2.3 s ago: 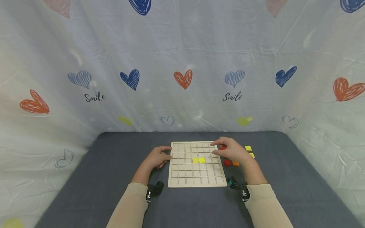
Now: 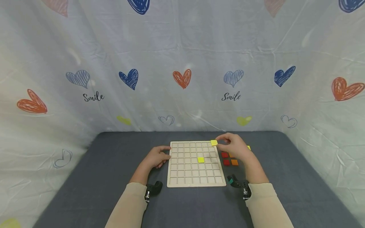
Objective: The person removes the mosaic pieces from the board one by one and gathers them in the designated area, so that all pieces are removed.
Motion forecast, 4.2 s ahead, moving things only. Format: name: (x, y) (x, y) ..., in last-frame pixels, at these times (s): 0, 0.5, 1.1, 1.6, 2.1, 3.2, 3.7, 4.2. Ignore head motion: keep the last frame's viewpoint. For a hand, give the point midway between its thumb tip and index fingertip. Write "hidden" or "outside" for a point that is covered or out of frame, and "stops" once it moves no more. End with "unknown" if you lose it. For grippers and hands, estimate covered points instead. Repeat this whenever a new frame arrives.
yellow square mosaic tile: (214, 142) (230, 142) (244, 156) (244, 162) stops
right hand: (216, 143) (232, 143) (246, 157) (245, 163) (245, 156) (212, 150) (202, 158) (202, 161)

